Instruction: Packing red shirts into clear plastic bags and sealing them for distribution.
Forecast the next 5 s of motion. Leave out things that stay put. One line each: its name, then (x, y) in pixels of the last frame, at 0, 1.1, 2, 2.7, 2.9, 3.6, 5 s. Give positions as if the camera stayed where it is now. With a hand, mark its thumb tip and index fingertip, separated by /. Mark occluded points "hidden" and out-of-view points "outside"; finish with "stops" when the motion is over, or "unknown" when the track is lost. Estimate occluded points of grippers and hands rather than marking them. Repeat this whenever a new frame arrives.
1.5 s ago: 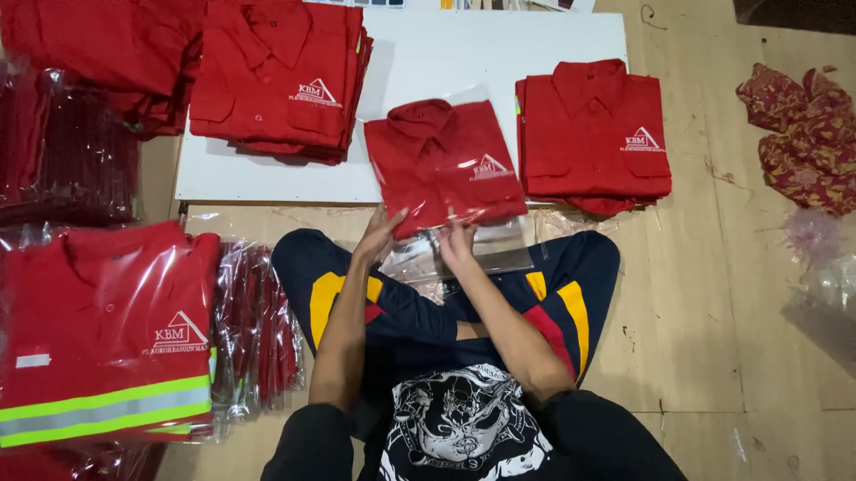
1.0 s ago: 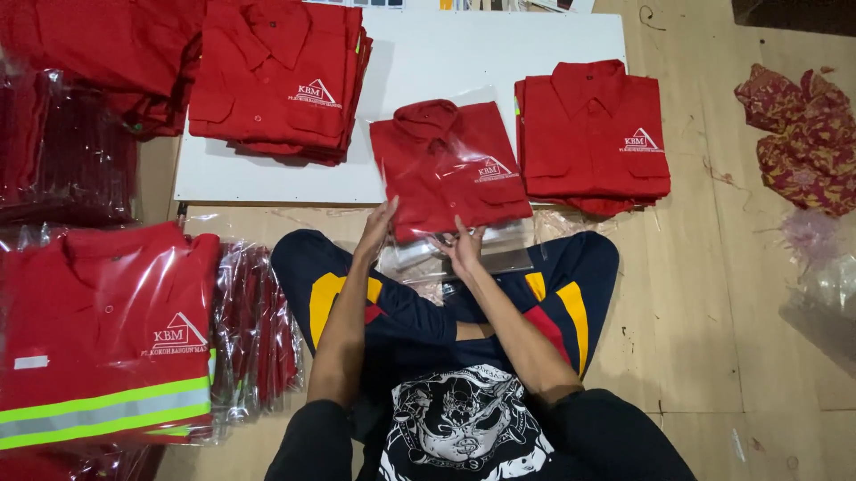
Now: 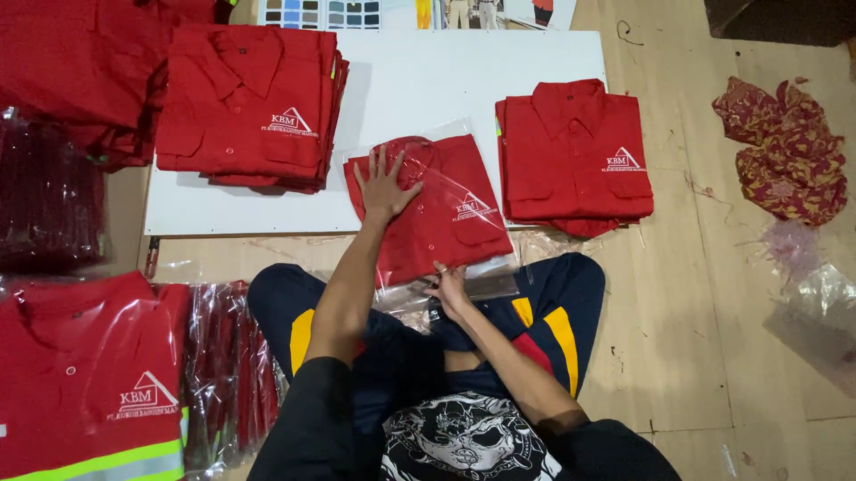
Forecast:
folded red shirt in clear plastic bag: (428, 208) (424, 193) (417, 181) (421, 182) (421, 181) (423, 182) (417, 162)
left hand: (422, 183)/(403, 154) (495, 251)/(502, 237) (354, 228)/(351, 218) (376, 238)/(370, 235) (380, 235)/(378, 231) (374, 232)/(364, 220) (363, 227)/(364, 228)
right hand: (435, 262)/(447, 262) (451, 241)/(459, 235) (488, 232)/(493, 235) (470, 229)/(463, 246) (439, 230)/(434, 241) (440, 216)/(462, 210) (450, 239)/(451, 213)

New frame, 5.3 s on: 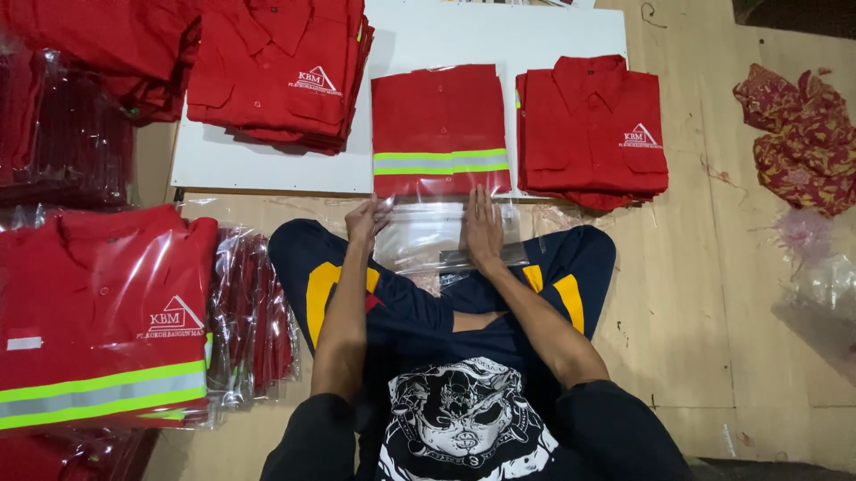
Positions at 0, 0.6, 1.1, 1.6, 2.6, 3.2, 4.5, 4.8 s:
left hand: (373, 193)/(379, 198) (377, 195)/(378, 197) (382, 196)/(379, 196) (375, 202)/(373, 203) (375, 202)/(374, 206) (369, 209)/(371, 204) (364, 199)/(358, 195) (361, 205)/(359, 191)
right hand: (470, 218)/(471, 189) (470, 216)/(470, 189) (468, 212)/(472, 188) (421, 221)/(418, 208) (379, 214)/(378, 214) (393, 214)/(394, 221) (603, 174)/(602, 179) (542, 203)/(548, 204)

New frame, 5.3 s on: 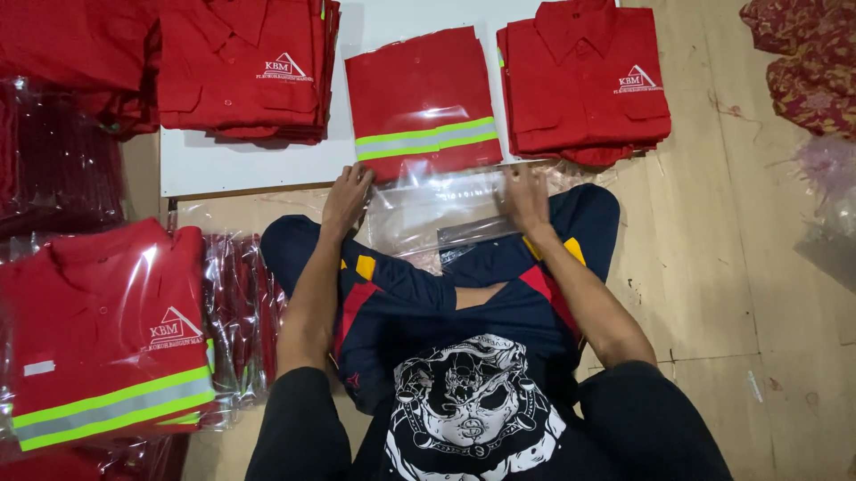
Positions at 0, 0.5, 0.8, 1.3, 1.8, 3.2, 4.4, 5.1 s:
left hand: (367, 200)/(370, 175) (360, 192)/(363, 187) (361, 195)/(361, 192) (360, 198)/(366, 188) (358, 195)/(360, 193) (359, 190)/(359, 187) (354, 182)/(354, 186) (351, 188)/(350, 190)
right hand: (499, 185)/(503, 174) (498, 178)/(498, 172) (497, 178)/(495, 173) (496, 179)/(495, 171) (504, 172)/(498, 166) (508, 163)/(502, 161) (499, 162)/(509, 161) (498, 165)/(501, 169)

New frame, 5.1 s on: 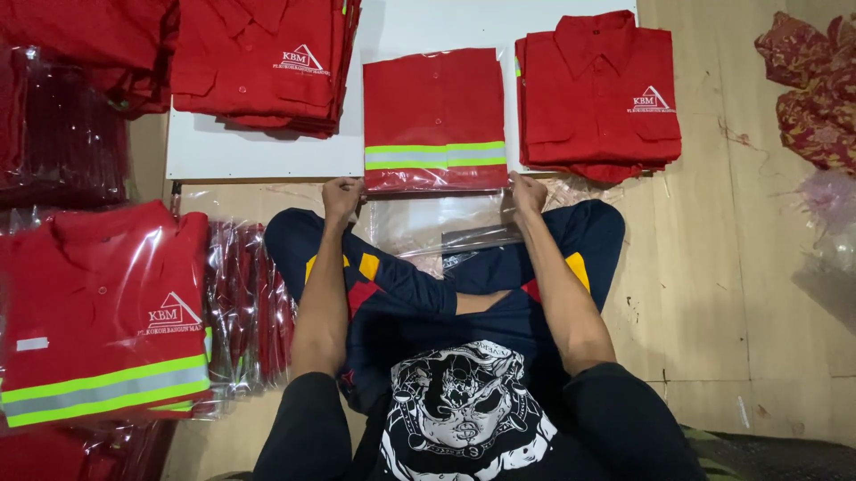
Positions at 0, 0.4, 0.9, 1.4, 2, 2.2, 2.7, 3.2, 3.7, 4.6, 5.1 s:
folded red shirt in clear plastic bag: (435, 120) (436, 121) (437, 128) (436, 122) (433, 122) (435, 121) (447, 127) (454, 58) (452, 115) (434, 142) (441, 147)
left hand: (362, 183)/(361, 184) (368, 171)/(365, 178) (367, 179)/(367, 184) (408, 194)/(425, 172) (403, 197)/(422, 169) (402, 199)/(423, 168) (422, 191)/(434, 179) (409, 188)/(419, 194) (400, 171)/(400, 182) (384, 177)/(378, 178) (391, 171)/(389, 178)
right hand: (511, 172)/(514, 176) (513, 168)/(513, 172) (519, 172)/(518, 176) (448, 201)/(441, 171) (456, 208)/(447, 168) (456, 204)/(449, 166) (456, 190)/(441, 157) (480, 100)/(490, 90) (474, 161)/(477, 174) (477, 178)/(484, 187) (475, 177)/(484, 184)

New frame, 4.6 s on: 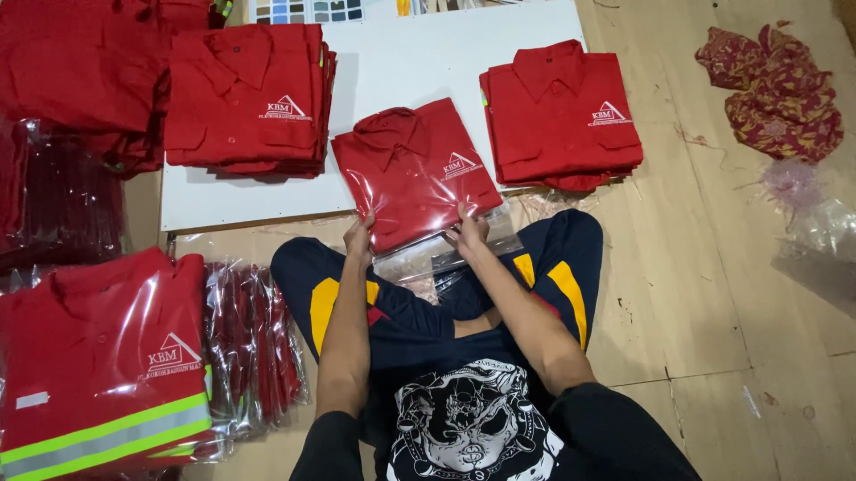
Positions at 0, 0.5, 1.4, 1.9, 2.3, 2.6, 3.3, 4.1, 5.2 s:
folded red shirt in clear plastic bag: (416, 174) (422, 177) (522, 210) (665, 320) (671, 329) (684, 355) (682, 357) (674, 367) (676, 332)
left hand: (372, 212)/(367, 214) (378, 205)/(377, 212) (446, 216)/(445, 198) (610, 319)/(616, 263) (611, 377)/(623, 346) (609, 375)/(628, 350) (606, 381)/(605, 337) (607, 373)/(607, 330) (613, 297)/(619, 289)
right hand: (461, 202)/(469, 210) (458, 202)/(468, 207) (591, 228)/(601, 224) (667, 383)/(706, 394) (646, 345)/(681, 346) (650, 360)/(699, 367) (620, 323)/(657, 316) (627, 320)/(661, 313) (638, 304)/(670, 299)

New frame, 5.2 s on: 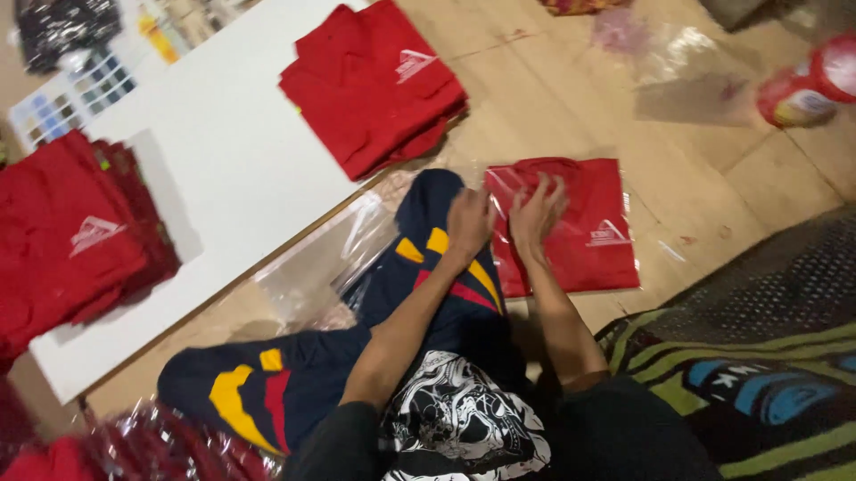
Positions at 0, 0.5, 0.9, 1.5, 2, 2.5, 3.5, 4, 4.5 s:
empty clear plastic bag: (328, 265) (329, 250) (319, 254) (317, 245) (250, 232) (200, 194) (260, 210) (259, 219) (252, 214)
left hand: (491, 202)/(491, 192) (350, 270)/(348, 269) (332, 264)/(333, 259) (323, 263)/(314, 253) (248, 220)/(158, 227) (298, 291)/(287, 280) (244, 264)/(238, 250) (256, 254)/(228, 245) (301, 289)/(306, 285)
right hand: (520, 193)/(540, 173) (364, 243)/(370, 243) (360, 248)/(358, 243) (343, 228)/(344, 226) (306, 183)/(310, 179) (279, 111)/(279, 106) (340, 222)/(332, 226) (335, 220)/(332, 230) (311, 177)/(295, 169)

